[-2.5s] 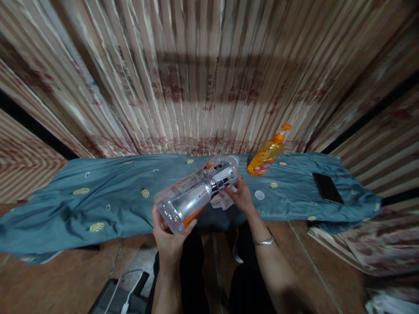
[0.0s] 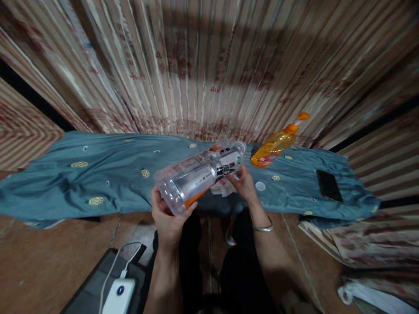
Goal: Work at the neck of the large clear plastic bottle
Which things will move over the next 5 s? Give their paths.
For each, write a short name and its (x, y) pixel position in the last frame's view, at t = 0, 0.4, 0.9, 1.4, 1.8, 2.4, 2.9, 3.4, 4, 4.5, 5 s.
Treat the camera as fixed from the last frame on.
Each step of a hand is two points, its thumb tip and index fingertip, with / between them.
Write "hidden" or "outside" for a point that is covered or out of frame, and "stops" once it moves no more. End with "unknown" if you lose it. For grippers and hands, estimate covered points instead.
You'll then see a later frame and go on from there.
crumpled white tissue: (223, 188) (223, 188) (223, 188) (223, 188) (223, 188) (223, 188) (223, 188) (223, 188) (223, 188) (223, 188) (230, 182)
right hand: (225, 173)/(231, 168) (225, 173)/(231, 166) (223, 175)/(231, 166) (224, 174)/(230, 168) (224, 174)/(230, 167) (224, 174)/(230, 167) (224, 173)/(230, 167) (224, 174)/(230, 168) (252, 163)/(251, 164) (250, 168)/(246, 170) (248, 163)/(245, 163)

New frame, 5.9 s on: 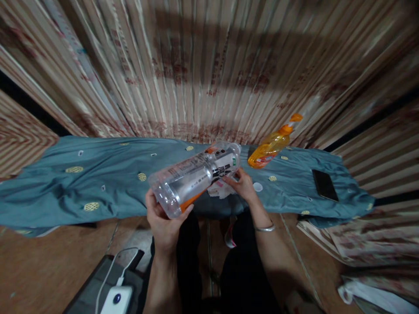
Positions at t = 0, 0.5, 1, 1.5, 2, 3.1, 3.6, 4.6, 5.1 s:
right hand: (222, 178)/(228, 171) (222, 177)/(227, 172) (222, 177)/(227, 172) (223, 177)/(227, 172) (222, 177)/(227, 172) (221, 181)/(228, 174) (220, 179)/(227, 174) (224, 180)/(231, 157) (222, 180)/(228, 168)

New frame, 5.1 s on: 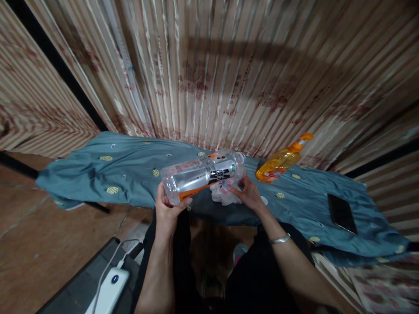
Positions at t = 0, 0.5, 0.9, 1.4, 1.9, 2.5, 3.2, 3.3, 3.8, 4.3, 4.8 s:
large clear plastic bottle with silver and orange label: (201, 177) (200, 178) (198, 180) (195, 184) (194, 185) (194, 185) (194, 181) stops

